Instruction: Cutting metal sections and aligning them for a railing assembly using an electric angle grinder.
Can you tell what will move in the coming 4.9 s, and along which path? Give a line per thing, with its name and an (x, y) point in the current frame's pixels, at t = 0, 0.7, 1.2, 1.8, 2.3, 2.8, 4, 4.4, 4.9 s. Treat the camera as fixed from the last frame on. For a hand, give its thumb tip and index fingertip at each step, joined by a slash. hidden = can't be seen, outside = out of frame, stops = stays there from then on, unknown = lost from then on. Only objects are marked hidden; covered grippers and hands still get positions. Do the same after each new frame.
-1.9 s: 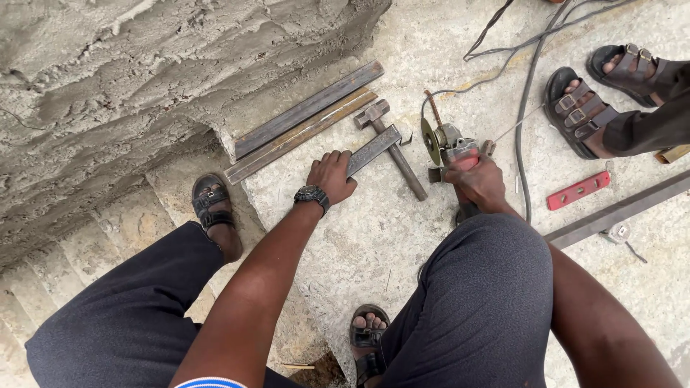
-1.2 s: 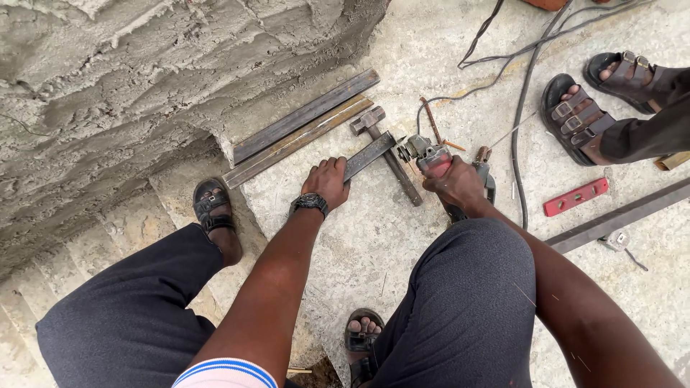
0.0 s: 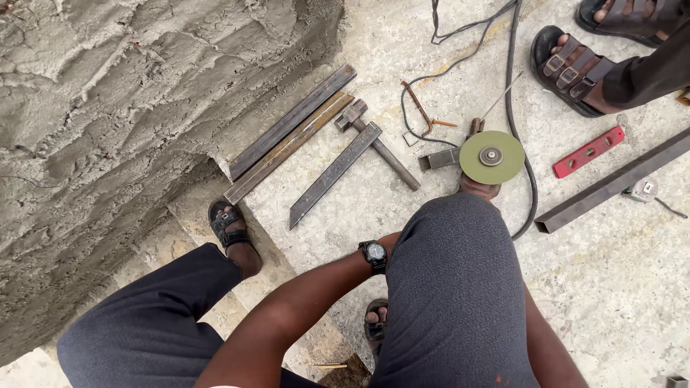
short square steel tube: (335, 175) (338, 167) (308, 104) (288, 7) (274, 168) outside (476, 3) (428, 13) (406, 11)
red angle grinder with green disc: (481, 189) (538, 277) (550, 291) (533, 380) hidden hidden hidden hidden hidden
left hand: (417, 266)/(423, 250) (346, 183)/(331, 162) (316, 124)/(300, 92) (247, 11)/outside outside unknown
right hand: (464, 213)/(465, 214) (537, 270)/(538, 259) (536, 285)/(540, 277) (545, 220)/(542, 215) (320, 161)/(286, 137) unknown

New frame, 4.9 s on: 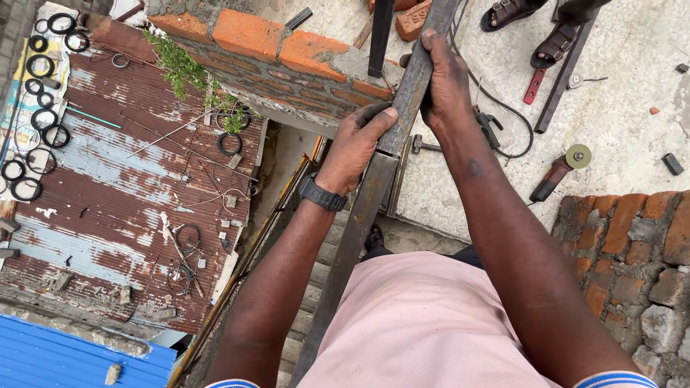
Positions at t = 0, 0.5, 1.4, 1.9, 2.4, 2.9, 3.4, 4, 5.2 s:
short square steel tube: (418, 73) (424, 60) (425, 61) (420, 66) (423, 61) (423, 54) (425, 55) stops
left hand: (391, 112)/(394, 107) (395, 114)/(397, 106) (393, 116)/(395, 108) (391, 118)/(395, 111) (388, 125)/(391, 113) (383, 128)/(385, 116) (388, 134)/(385, 132) (380, 128)/(383, 130) (381, 128)/(380, 129)

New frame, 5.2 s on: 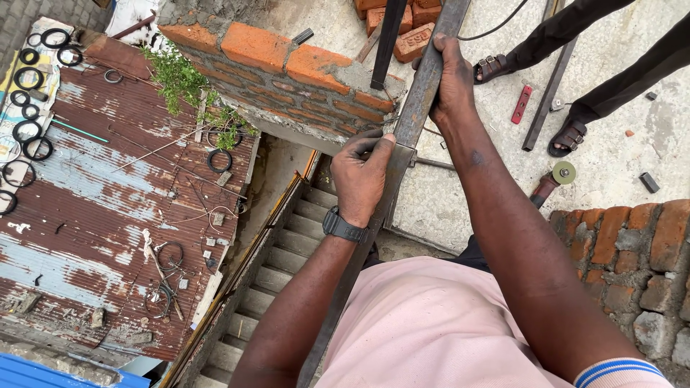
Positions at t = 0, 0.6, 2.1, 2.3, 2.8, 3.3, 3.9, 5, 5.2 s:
short square steel tube: (431, 66) (429, 57) (408, 53) (404, 57) (399, 58) (402, 63) (396, 67) (395, 74) (394, 75)
left hand: (388, 140)/(386, 141) outside/(427, 16) outside outside outside outside outside outside/(426, 7) outside/(427, 10)
right hand: (440, 38)/(427, 50) (439, 30)/(423, 44) (536, 72)/(506, 95) (577, 126)/(546, 142) (584, 192)/(563, 201) (550, 282)/(538, 291) (536, 280)/(523, 286) (528, 291)/(513, 298) (528, 295)/(513, 302)

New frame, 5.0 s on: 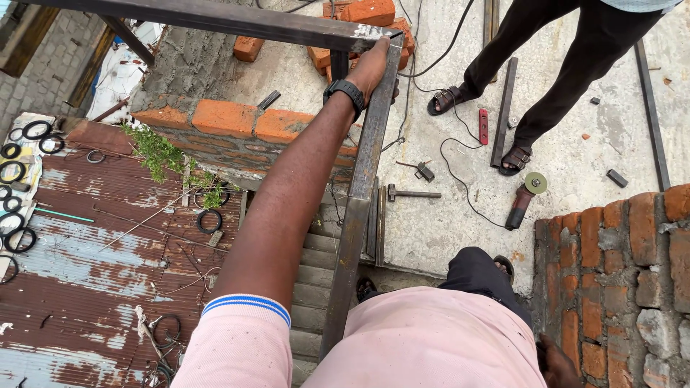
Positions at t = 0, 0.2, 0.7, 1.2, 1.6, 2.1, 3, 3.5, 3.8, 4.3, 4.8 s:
short square steel tube: (376, 119) (375, 120) (382, 119) (401, 110) (395, 112) (389, 111) (377, 109) (372, 113) (368, 112) (373, 96) (371, 99)
left hand: (384, 39)/(397, 65) (385, 40)/(398, 67) (392, 41)/(405, 64) (412, 37)/(407, 46) (401, 34)/(398, 46) unknown
right hand: (543, 332)/(529, 342) (543, 337)/(529, 347) (543, 343)/(533, 353) (555, 353)/(542, 354) (481, 222)/(479, 219) (366, 182)/(375, 172) (363, 184)/(370, 175) (363, 184)/(367, 176) (362, 183)/(364, 177) (364, 170)/(363, 177) (365, 174)/(364, 180)

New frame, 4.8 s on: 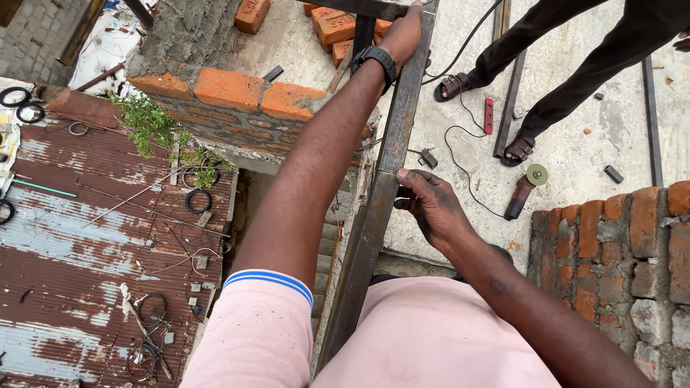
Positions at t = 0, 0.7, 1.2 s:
short square steel tube: (406, 86) (415, 70) (406, 71)
left hand: (417, 3)/(424, 27) outside outside
right hand: (403, 174)/(395, 177) (557, 66)/(507, 73) (647, 27)/(574, 19)

